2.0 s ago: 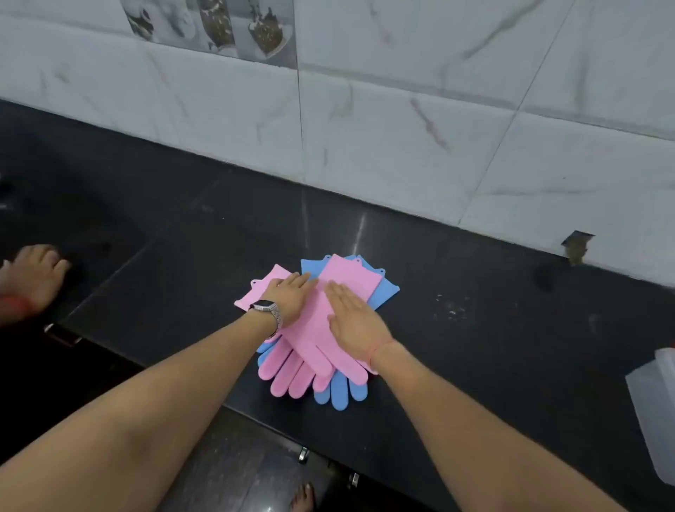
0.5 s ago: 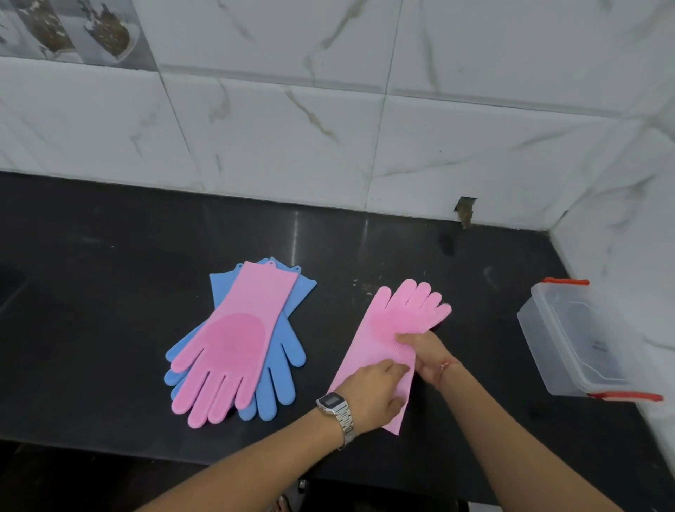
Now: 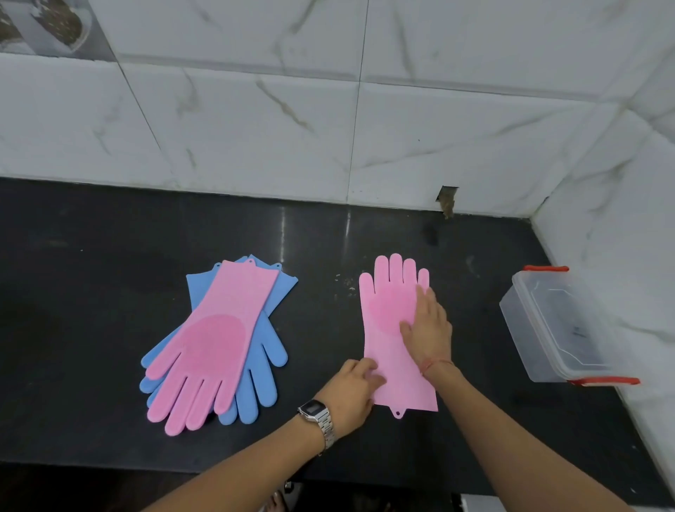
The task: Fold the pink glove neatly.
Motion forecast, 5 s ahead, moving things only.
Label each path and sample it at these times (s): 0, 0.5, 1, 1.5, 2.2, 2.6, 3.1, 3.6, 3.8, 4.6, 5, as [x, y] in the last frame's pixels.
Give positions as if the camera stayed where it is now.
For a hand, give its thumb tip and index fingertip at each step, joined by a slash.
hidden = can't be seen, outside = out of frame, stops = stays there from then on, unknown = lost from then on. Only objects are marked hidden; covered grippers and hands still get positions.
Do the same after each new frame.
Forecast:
pink silicone glove: [394, 333] [396, 328] [403, 331] [408, 337] [408, 337] [408, 337] [408, 337] [408, 337] hidden hidden hidden
pink silicone glove: [216, 340] [216, 340] [216, 340] [204, 327] [233, 377] [308, 365] [399, 341] [439, 363] [443, 345] [428, 340] [427, 346]
left hand: [368, 391]/[384, 371] [380, 394]/[394, 371] [384, 397]/[392, 373] [256, 335]/[248, 320] [250, 378]/[275, 370] [248, 323]/[230, 296] [373, 328]/[376, 319] [401, 337]/[399, 313] [410, 320]/[411, 297] [398, 339]/[397, 307] [395, 365]/[367, 323]
right hand: [404, 318]/[420, 286] [381, 323]/[393, 295] [389, 327]/[403, 297] [351, 339]/[364, 304] [279, 357]/[260, 336] [328, 334]/[313, 325] [403, 321]/[402, 286] [426, 334]/[424, 289] [434, 316]/[432, 278] [435, 339]/[436, 319] [432, 335]/[436, 316]

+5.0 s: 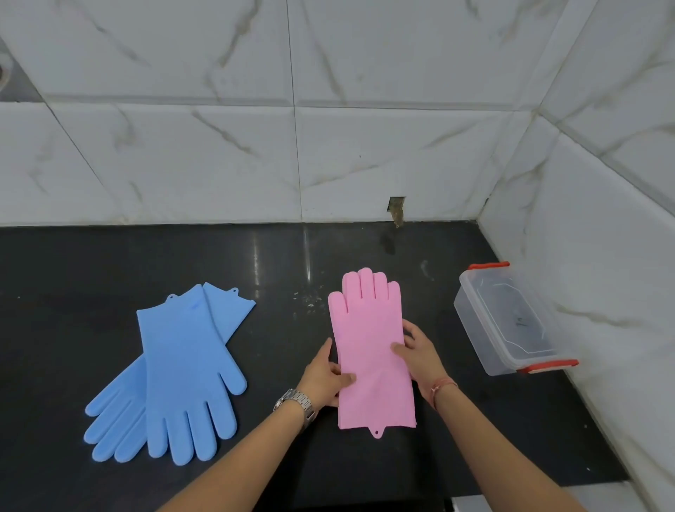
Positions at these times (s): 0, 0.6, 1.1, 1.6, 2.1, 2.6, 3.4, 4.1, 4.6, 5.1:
pink silicone glove: [372, 354] [371, 354] [371, 353] [372, 354] [370, 352] [365, 339] [356, 367] [346, 343] stops
left hand: [355, 376]/[326, 337] [351, 385]/[338, 348] [350, 377]/[340, 383] [347, 371]/[335, 376] [345, 370]/[337, 366] [340, 390]/[350, 352] [323, 376]/[332, 378] [319, 338]/[313, 349] [319, 332]/[322, 309] [338, 331]/[336, 304]
right hand: [389, 342]/[391, 323] [385, 350]/[389, 320] [391, 343]/[393, 320] [394, 356]/[400, 328] [386, 384]/[403, 354] [383, 380]/[367, 351] [377, 387]/[371, 379] [367, 330]/[363, 337] [374, 326]/[360, 289] [347, 324]/[348, 299]

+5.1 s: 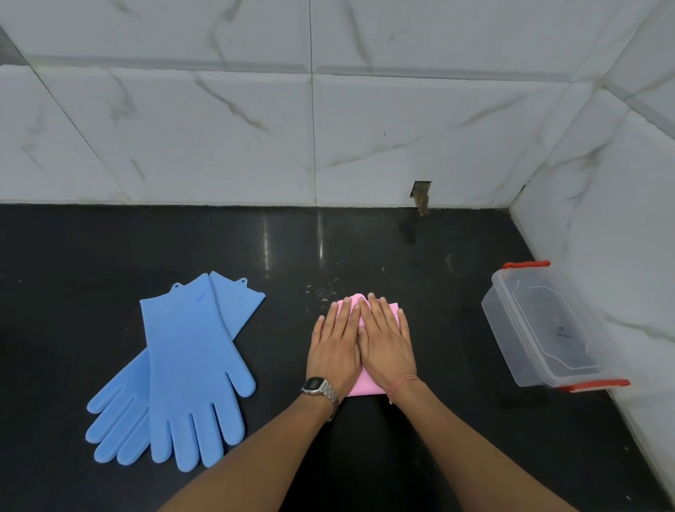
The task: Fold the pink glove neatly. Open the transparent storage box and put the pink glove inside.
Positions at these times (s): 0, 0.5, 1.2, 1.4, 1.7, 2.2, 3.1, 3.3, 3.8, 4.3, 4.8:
transparent storage box with red latches: [543, 333] [543, 333] [543, 333] [543, 333] [543, 333] [543, 333] [544, 329] [536, 321] [493, 318] [506, 360] [535, 368]
transparent plastic lid: [556, 324] [556, 324] [556, 324] [556, 324] [556, 324] [556, 324] [555, 321] [546, 314] [498, 311] [512, 352] [538, 362]
left hand: [354, 331]/[353, 302] [356, 329]/[353, 299] [356, 331]/[353, 300] [355, 333]/[351, 303] [354, 333]/[350, 302] [354, 332]/[351, 301] [528, 384]/[558, 359] [539, 379]/[551, 361] [477, 359]/[496, 340] [486, 378]/[511, 371] [451, 345]/[483, 332]
right hand: [364, 324]/[365, 296] [365, 324]/[365, 295] [365, 327]/[364, 296] [365, 329]/[362, 297] [364, 329]/[362, 296] [364, 326]/[362, 296] [620, 375]/[587, 380] [571, 368]/[575, 368] [506, 377]/[503, 362] [554, 410]/[535, 401] [560, 429]/[564, 416]

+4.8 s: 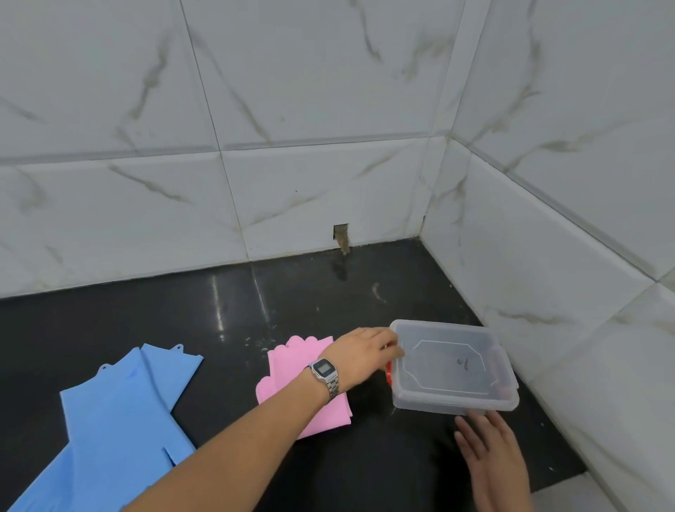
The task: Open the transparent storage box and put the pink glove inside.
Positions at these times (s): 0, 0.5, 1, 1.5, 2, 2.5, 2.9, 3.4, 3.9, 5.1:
pink silicone glove: [301, 375] [301, 375] [301, 375] [301, 375] [301, 375] [301, 375] [301, 375] [298, 389] [297, 390] [419, 340]
transparent storage box with red latches: [451, 369] [425, 348] [421, 348] [421, 348] [420, 344] stops
transparent plastic lid: [452, 363] [427, 341] [421, 340] [421, 340] [421, 335] [335, 285] [265, 308] [267, 317] stops
left hand: [380, 365]/[403, 347] [424, 413]/[434, 400] [414, 405]/[434, 368] [403, 387]/[417, 372] [406, 387]/[415, 365] [303, 287]/[306, 288] [234, 330]/[238, 326] [237, 358]/[233, 356] [279, 390]/[253, 378] [398, 357]/[390, 336]
right hand: [479, 419]/[483, 407] [436, 386]/[426, 392] [437, 393]/[428, 384] [437, 398]/[432, 383] [437, 396]/[430, 382] [447, 399]/[440, 387] [474, 400]/[450, 402] [337, 395]/[333, 385] [319, 381]/[333, 362] [425, 326]/[420, 321]

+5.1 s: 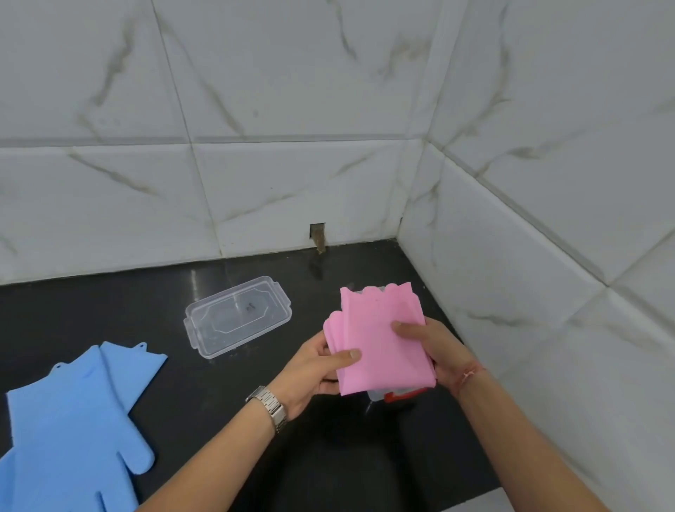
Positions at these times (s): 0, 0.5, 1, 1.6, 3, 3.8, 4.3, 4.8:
pink silicone glove: [382, 340] [391, 320] [391, 332] [389, 339] [380, 334] [373, 339] [371, 333] [373, 355]
left hand: [361, 356]/[356, 335] [386, 343]/[371, 310] [388, 359]/[373, 331] [379, 339]/[384, 308] [369, 365]/[380, 323] [365, 363]/[374, 331] [386, 367]/[380, 317] [193, 402]/[188, 367]
right hand: [391, 326]/[387, 321] [396, 308]/[395, 297] [397, 315]/[399, 324] [388, 319]/[396, 307] [374, 356]/[368, 325] [391, 355]/[367, 318] [386, 363]/[367, 315] [346, 330]/[336, 309]

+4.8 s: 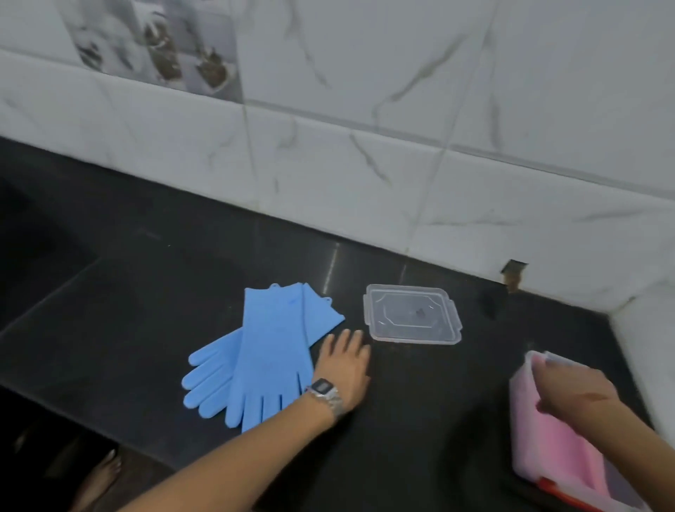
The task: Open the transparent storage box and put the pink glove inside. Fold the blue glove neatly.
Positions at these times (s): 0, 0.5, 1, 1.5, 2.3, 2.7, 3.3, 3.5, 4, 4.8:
blue silicone glove: [272, 357] [262, 362] [292, 381] [397, 447] [403, 412] [400, 406] [406, 394] stops
blue silicone glove: [219, 369] [219, 369] [219, 369] [219, 369] [219, 369] [265, 354] [287, 354] [316, 396] [309, 384] [391, 422]
left hand: [362, 371]/[365, 340] [276, 355]/[278, 363] [308, 356]/[306, 344] [368, 388]/[379, 398] [369, 400]/[360, 361] [322, 363]/[326, 343] [309, 355]/[303, 353] [318, 395]/[324, 387] [270, 369]/[294, 343] [372, 410]/[373, 392]
right hand: [535, 394]/[526, 364] [347, 374]/[327, 324] [298, 371]/[291, 357] [407, 465]/[400, 449] [412, 401]/[403, 390] [403, 404]/[438, 367] [363, 417]/[376, 358] [309, 429]/[311, 351] [322, 363]/[308, 368] [394, 405]/[382, 398]

